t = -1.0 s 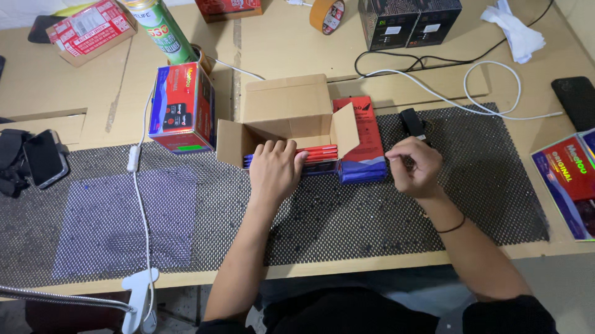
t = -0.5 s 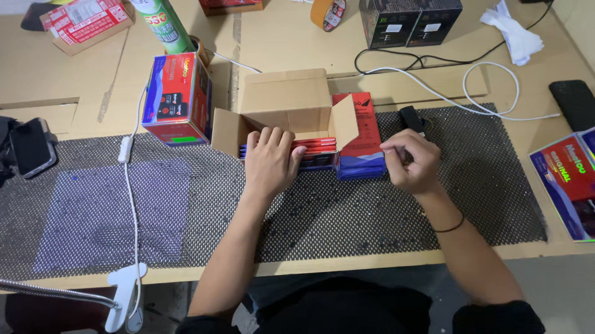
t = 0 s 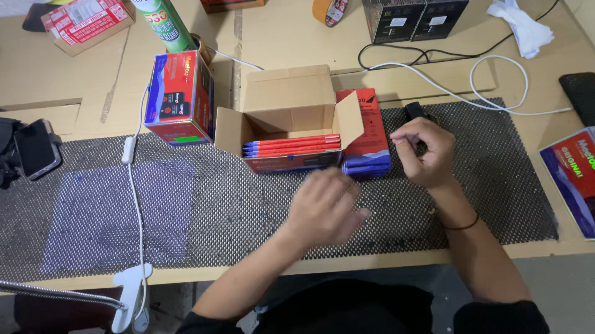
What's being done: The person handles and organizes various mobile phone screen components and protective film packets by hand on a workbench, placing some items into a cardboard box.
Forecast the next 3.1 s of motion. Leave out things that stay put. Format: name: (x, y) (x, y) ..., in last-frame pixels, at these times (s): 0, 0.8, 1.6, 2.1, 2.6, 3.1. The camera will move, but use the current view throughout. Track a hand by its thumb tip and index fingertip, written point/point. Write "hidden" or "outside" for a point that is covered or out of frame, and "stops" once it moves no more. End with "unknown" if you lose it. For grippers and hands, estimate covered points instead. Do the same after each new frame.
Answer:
red and blue Meetoo screen protector packet: (364, 127) (364, 127) (364, 127) (390, 111) (388, 110) (401, 89)
left hand: (367, 211)/(356, 190) (334, 277)/(337, 273) (328, 295)/(333, 288) unknown
right hand: (398, 136)/(391, 142) (364, 156)/(358, 149) (378, 126)/(374, 114) (393, 105)/(395, 94) (392, 106)/(393, 94) (408, 88)/(413, 74)

